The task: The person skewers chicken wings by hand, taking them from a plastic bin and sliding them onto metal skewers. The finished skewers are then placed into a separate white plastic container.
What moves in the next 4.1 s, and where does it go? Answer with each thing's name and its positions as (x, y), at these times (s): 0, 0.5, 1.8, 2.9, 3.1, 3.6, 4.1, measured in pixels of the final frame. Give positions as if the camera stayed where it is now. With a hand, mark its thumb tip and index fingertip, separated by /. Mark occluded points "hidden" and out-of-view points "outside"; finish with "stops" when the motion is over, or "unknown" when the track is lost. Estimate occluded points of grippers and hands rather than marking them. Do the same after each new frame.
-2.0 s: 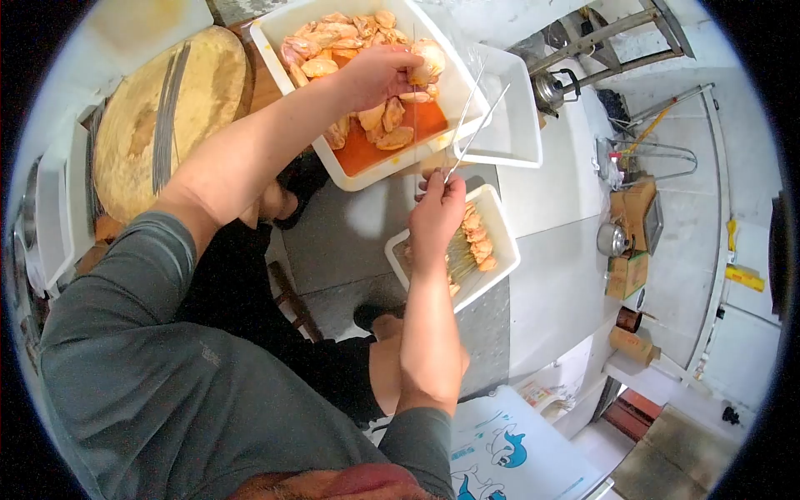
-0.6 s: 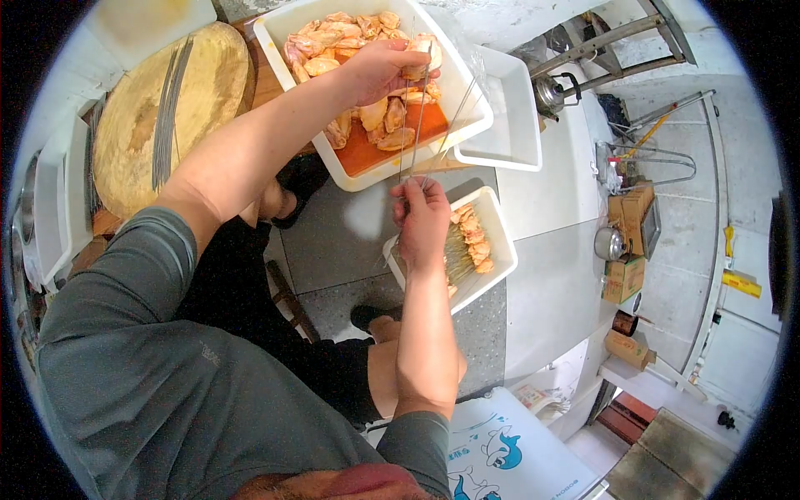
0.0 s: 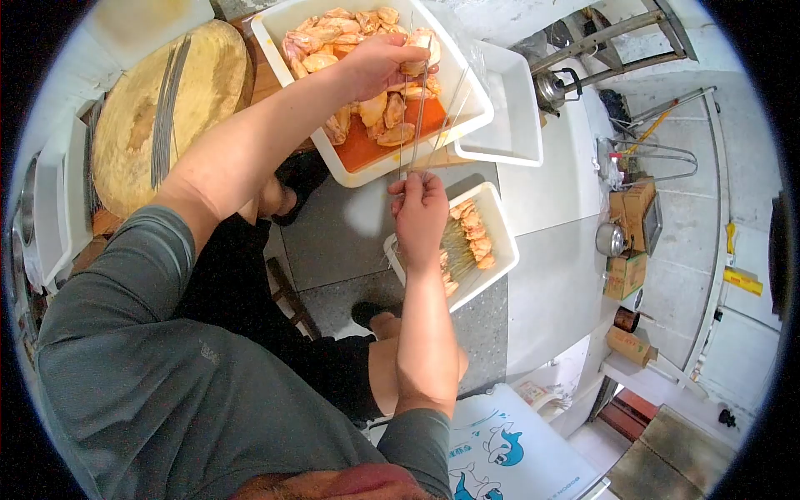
marinated chicken wing: (421, 50) (423, 52) (418, 43) (426, 66) (424, 66) (418, 54) (402, 59)
bunch of thin metal skewers: (422, 137) (424, 146) (428, 148) (435, 121) (433, 119) (425, 123) (432, 141)
left hand: (426, 51)/(428, 55) (430, 59)/(429, 62) (424, 44)/(433, 51) (434, 65)/(442, 75) (432, 63)/(440, 73) (422, 49)/(427, 56) (414, 55)/(425, 63)
right hand: (414, 174)/(406, 178) (417, 187)/(412, 188) (415, 193)/(412, 194) (421, 155)/(412, 161) (419, 158)/(410, 164) (413, 164)/(409, 166) (417, 166)/(414, 167)

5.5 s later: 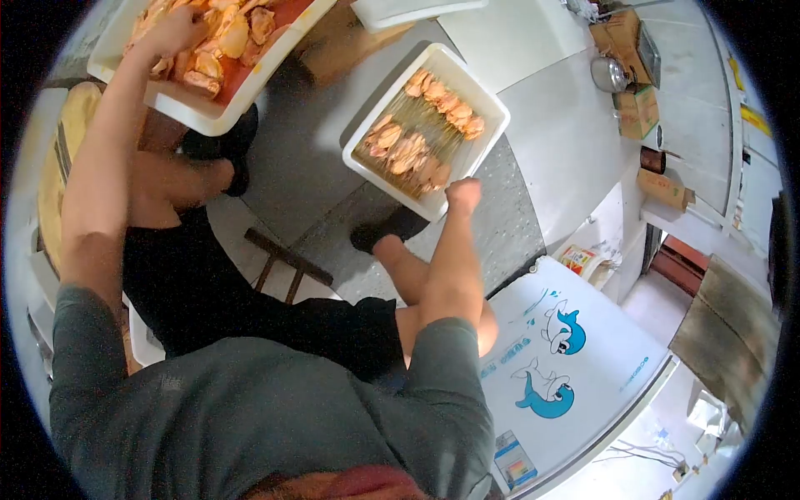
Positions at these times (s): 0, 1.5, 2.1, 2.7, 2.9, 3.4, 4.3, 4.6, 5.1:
bunch of thin metal skewers: (461, 156) (284, 24) (279, 33) (284, 39) (286, 40) (284, 40) stops
left hand: (199, 28)/(197, 16) outside outside outside outside outside stops
right hand: (459, 180)/(460, 185) (287, 81)/(286, 95) (287, 94)/(287, 90) (300, 102)/(300, 99) (301, 103)/(301, 99) (301, 103)/(299, 100) (298, 103)/(299, 101) (295, 98)/(294, 96) (294, 97)/(294, 98)

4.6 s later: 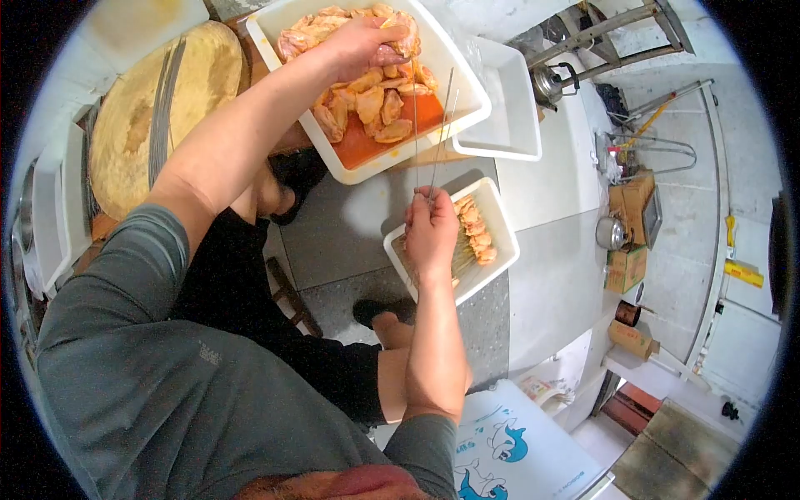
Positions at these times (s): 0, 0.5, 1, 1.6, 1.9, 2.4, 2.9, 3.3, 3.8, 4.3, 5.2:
marinated chicken wing: (401, 34) (402, 34) (405, 38) (420, 53) (427, 64) (424, 60) (426, 55) (429, 54) (424, 50) (407, 35) (412, 36)
bunch of thin metal skewers: (428, 145) (427, 145) (427, 142) (433, 132) (438, 121) (421, 108) (416, 113) (417, 117) (417, 120) (418, 125) (414, 127)
left hand: (405, 32)/(406, 35) (406, 30)/(408, 34) (405, 35)/(401, 35) (423, 51)/(426, 54) (431, 65)/(433, 70) (425, 61)/(426, 66) (424, 61)/(424, 64) (428, 60)/(427, 66) (423, 52)/(424, 58) (403, 31)/(414, 39) (411, 32)/(416, 42)
right hand: (416, 196)/(414, 194) (415, 195)/(412, 194) (412, 193)/(410, 190) (418, 178)/(415, 177) (420, 166)/(417, 165) (410, 156)/(412, 150) (405, 160)/(398, 156) (413, 156)/(408, 160) (419, 159)/(417, 161) (415, 173)/(412, 170) (412, 176)/(408, 176)

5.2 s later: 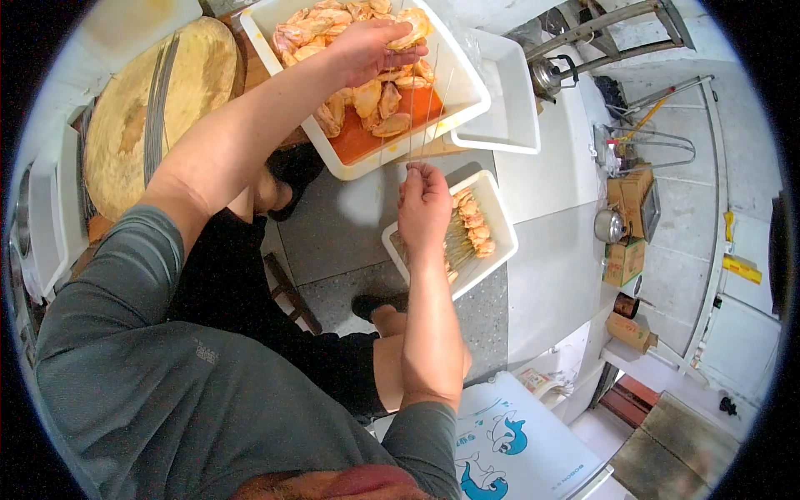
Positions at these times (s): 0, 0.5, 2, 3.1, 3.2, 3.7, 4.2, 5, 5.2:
marinated chicken wing: (410, 29) (426, 48) (429, 52) (469, 87) (504, 122) (444, 277) (443, 275) hidden hidden
bunch of thin metal skewers: (412, 121) (420, 116) (425, 98) (459, 146) (488, 172) (475, 255) (477, 256) (496, 210) (480, 178)
left hand: (409, 25)/(415, 35) (424, 49)/(430, 58) (429, 54)/(433, 60) (377, 58)/(369, 51) (335, 83)/(331, 73) (313, 84)/(327, 77) (311, 100)/(312, 89) (348, 83)/(341, 74) (351, 94)/(346, 82)
right hand: (411, 171)/(407, 171) (415, 160)/(409, 159) (422, 131)/(415, 132) (444, 169)/(434, 171) (471, 188)/(463, 190) (471, 271)/(470, 272) (474, 274)/(470, 276) (466, 246)/(456, 238) (450, 233)/(442, 225)

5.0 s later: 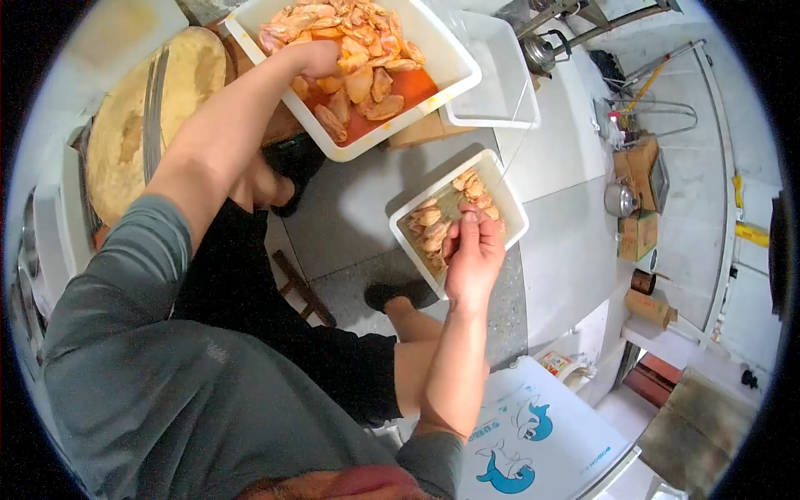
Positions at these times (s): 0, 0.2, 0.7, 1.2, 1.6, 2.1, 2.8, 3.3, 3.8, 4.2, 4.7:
marinated chicken wing: (352, 55) (353, 55) (383, 53) (395, 34) (395, 26) (409, 43) (391, 21) (395, 24) (407, 42) (413, 50) (419, 48)
bunch of thin metal skewers: (496, 175) (477, 145) (441, 133) (417, 116) (416, 115) (422, 111) (415, 105) (412, 107) (419, 101) (421, 86) (414, 81)
left hand: (338, 72)/(330, 65) (342, 81)/(336, 71) (385, 44)/(378, 48) (394, 22)/(396, 26) (396, 16)/(393, 16) (407, 37)/(409, 38) (393, 7)/(395, 14) (398, 10)/(399, 17) (408, 33)/(410, 34) (412, 42)/(414, 48) (425, 46)/(424, 52)
right hand: (469, 214)/(458, 208) (452, 204)/(443, 197) (431, 177)/(427, 171) (414, 162)/(410, 158) (414, 159)/(409, 157) (417, 152)/(413, 150) (414, 151)/(411, 150) (412, 152)/(409, 151) (412, 145)/(408, 145) (414, 123)/(410, 124) (411, 117)/(406, 116)

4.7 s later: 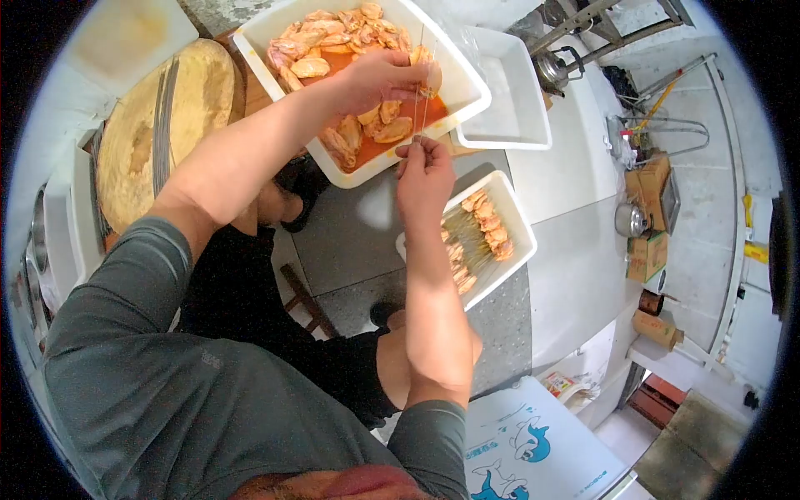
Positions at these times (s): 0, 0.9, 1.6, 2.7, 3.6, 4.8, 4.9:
marinated chicken wing: (425, 72) (399, 39) (412, 51) (423, 68) (407, 46) (455, 278) (456, 277)
bunch of thin metal skewers: (420, 107) (408, 115) (408, 112) (415, 108) (396, 110) (477, 261) (477, 261)
left hand: (431, 71)/(431, 77) (402, 36)/(395, 42) (417, 51)/(417, 58) (426, 63)/(423, 73) (408, 38)/(413, 46) (361, 51)/(354, 48) (358, 50)/(352, 46)
right hand: (416, 146)/(412, 143) (410, 161)/(411, 154) (413, 156)/(412, 152) (417, 142)/(416, 140) (394, 158)/(388, 146) (477, 276)/(473, 279) (479, 279)/(476, 283)

